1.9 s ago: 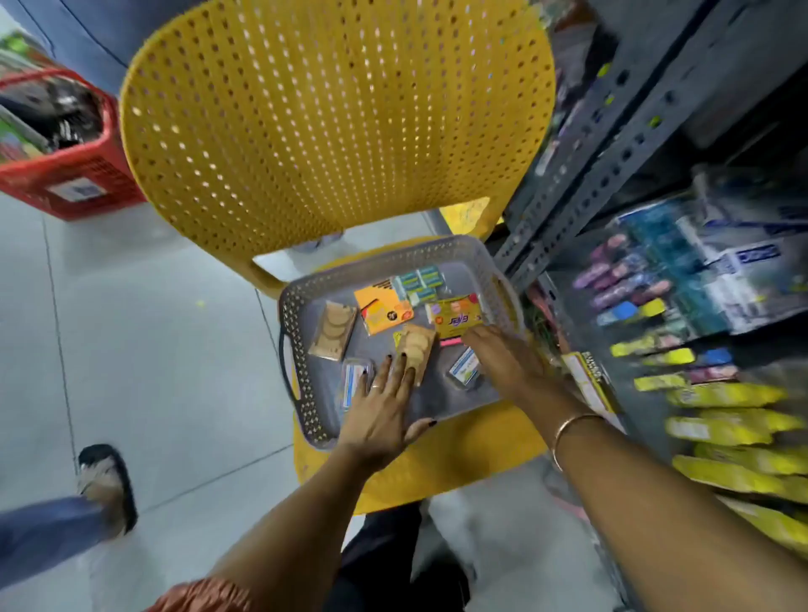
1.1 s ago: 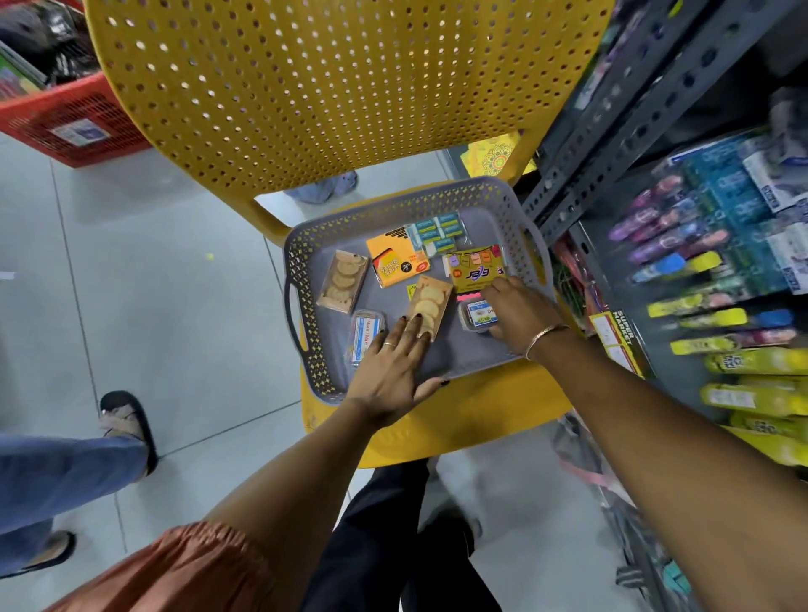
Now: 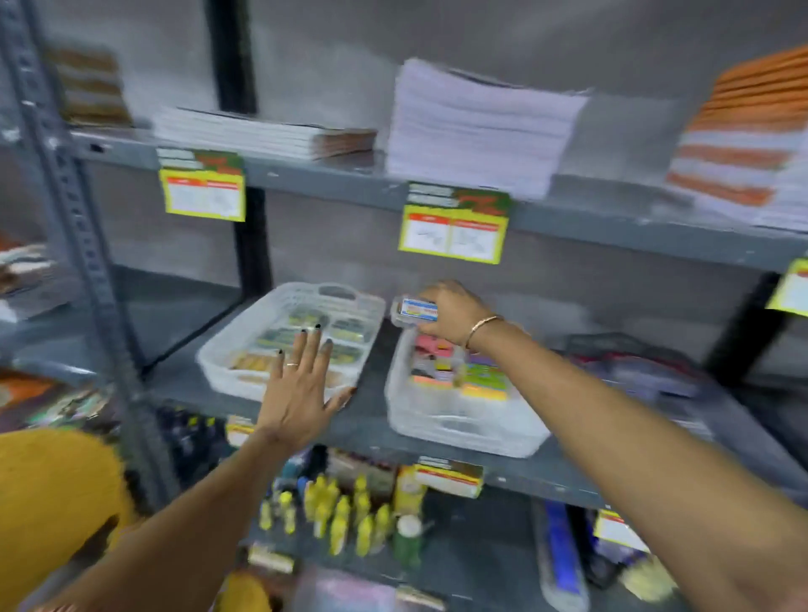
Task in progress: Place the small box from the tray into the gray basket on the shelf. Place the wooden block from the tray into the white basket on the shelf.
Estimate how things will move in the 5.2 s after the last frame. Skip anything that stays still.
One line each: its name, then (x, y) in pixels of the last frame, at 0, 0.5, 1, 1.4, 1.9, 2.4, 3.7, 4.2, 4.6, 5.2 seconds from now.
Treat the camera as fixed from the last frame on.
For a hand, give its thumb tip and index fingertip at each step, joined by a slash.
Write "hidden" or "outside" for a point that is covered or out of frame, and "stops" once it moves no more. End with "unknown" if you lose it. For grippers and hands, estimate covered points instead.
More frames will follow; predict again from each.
small clear box with blue label: (415, 310) (644, 380) (643, 438) (633, 448) (647, 453) hidden hidden hidden hidden hidden
wooden block with round discs: outside outside outside outside outside outside outside outside (57, 522) (235, 319)
left hand: (364, 374)/(331, 359) (622, 437)/(568, 409) (632, 495)/(576, 440) (625, 495)/(577, 438) (601, 490)/(574, 438) (422, 499)/(396, 461) outside outside outside/(40, 606) (206, 412)/(188, 382)
right hand: (420, 328)/(432, 310) (644, 395)/(642, 371) (649, 456)/(637, 426) (640, 462)/(630, 440) (626, 436)/(622, 416) (405, 344)/(405, 333) outside outside (44, 542)/(62, 507) (234, 335)/(249, 318)

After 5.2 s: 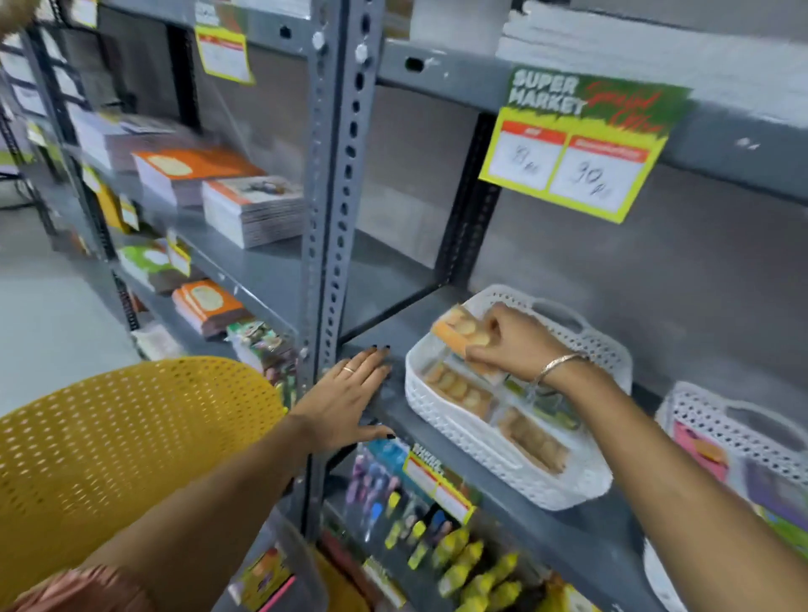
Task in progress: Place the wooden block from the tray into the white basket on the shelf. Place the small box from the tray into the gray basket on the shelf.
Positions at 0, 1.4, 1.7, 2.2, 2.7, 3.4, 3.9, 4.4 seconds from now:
wooden block with round discs: (461, 332) hidden (461, 378) stops
small clear box with blue label: outside outside outside outside outside outside (353, 384) outside
left hand: (393, 431)/(375, 376) (385, 423)/(387, 369) (271, 546)/(263, 493) outside outside outside (297, 491)/(274, 444) (796, 608)/(676, 497)
right hand: (460, 355)/(482, 339) (374, 407)/(387, 404) (312, 535)/(310, 516) outside outside (241, 607)/(229, 571) (358, 408)/(374, 377) outside

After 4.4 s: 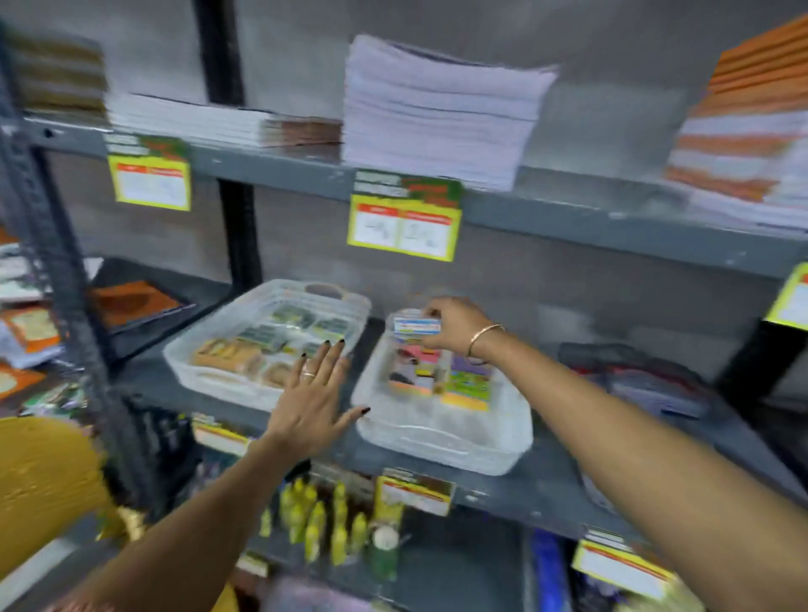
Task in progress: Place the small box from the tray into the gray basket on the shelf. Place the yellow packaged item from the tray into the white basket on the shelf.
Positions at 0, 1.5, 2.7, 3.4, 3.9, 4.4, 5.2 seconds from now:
small clear box with blue label: (415, 327) (704, 489) hidden hidden hidden hidden hidden
yellow packet with pink edge: outside outside outside outside outside outside (54, 485)
left hand: (372, 393)/(344, 369) (591, 514)/(558, 456) (448, 544)/(429, 492) outside outside outside (44, 609)/outside
right hand: (423, 342)/(432, 322) (714, 510)/(689, 471) (444, 355)/(437, 338) (99, 464)/(103, 454) (114, 610)/(98, 597) outside/(97, 606) (58, 503)/(65, 454)

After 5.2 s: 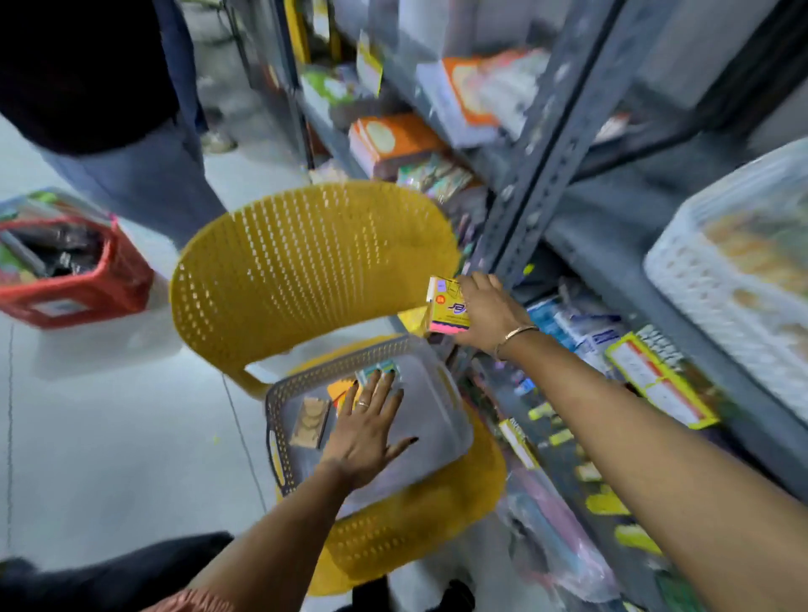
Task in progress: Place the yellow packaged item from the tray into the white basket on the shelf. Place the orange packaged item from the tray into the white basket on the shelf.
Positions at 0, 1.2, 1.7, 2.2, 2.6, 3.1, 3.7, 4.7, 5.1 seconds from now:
yellow packet with pink edge: (448, 305) outside outside outside stops
orange packet: (341, 392) (341, 392) (341, 392) (341, 392) (341, 392) (341, 392) (346, 404) (397, 357) (764, 218)
left hand: (418, 420)/(395, 397) outside outside outside (508, 509)/(492, 440) (362, 508)/(343, 471) (359, 499)/(340, 466) (386, 484)/(359, 446) (636, 526)/(600, 421)
right hand: (450, 329)/(464, 277) outside outside outside (745, 356)/(732, 355) (383, 424)/(376, 398) (359, 416)/(345, 378) (397, 388)/(403, 332) (746, 292)/(802, 165)

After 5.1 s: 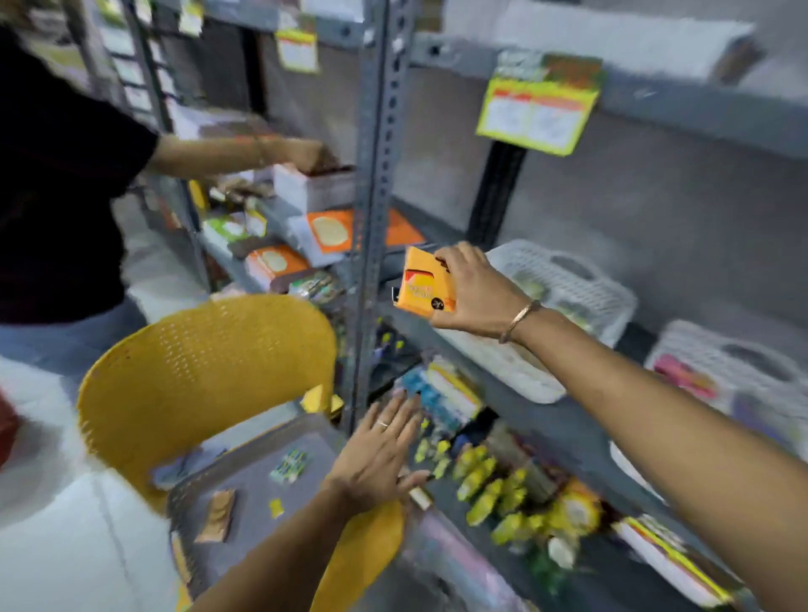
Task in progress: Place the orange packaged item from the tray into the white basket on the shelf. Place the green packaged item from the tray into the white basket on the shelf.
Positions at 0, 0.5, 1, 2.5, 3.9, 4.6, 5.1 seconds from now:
orange packet: (425, 284) (755, 391) (767, 519) hidden hidden hidden hidden
green striped packet: (289, 466) (289, 466) (289, 466) (289, 466) (310, 400) (452, 249) (551, 311)
left hand: (434, 467)/(415, 414) (619, 499)/(594, 446) (602, 484)/(583, 441) (315, 532)/(298, 503) (312, 498)/(292, 470) (402, 354)/(398, 316) (428, 339)/(417, 321)
right hand: (429, 316)/(438, 261) (749, 434)/(782, 371) (765, 540)/(794, 504) (312, 409)/(303, 391) (315, 411)/(319, 384) (453, 268)/(466, 249) (543, 327)/(559, 303)

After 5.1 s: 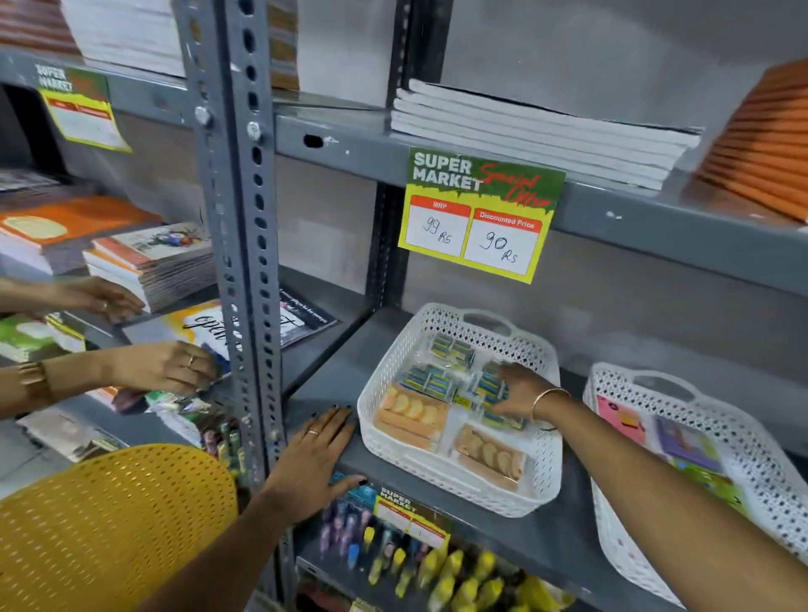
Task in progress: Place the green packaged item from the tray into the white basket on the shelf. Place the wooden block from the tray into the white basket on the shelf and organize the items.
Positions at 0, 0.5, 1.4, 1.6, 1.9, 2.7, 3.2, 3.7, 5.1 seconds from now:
green striped packet: (490, 387) (489, 401) hidden hidden hidden hidden hidden hidden (501, 400)
wooden block with round discs: outside outside outside outside outside outside outside (131, 603) (481, 436)
left hand: (366, 465)/(342, 432) (366, 466)/(346, 425) (254, 608)/(223, 556) outside outside outside outside outside (360, 474)/(340, 425)
right hand: (489, 410)/(493, 374) (493, 423)/(496, 393) (266, 440)/(276, 424) (188, 571)/(188, 545) outside outside outside (161, 604)/(151, 565) (480, 456)/(489, 428)

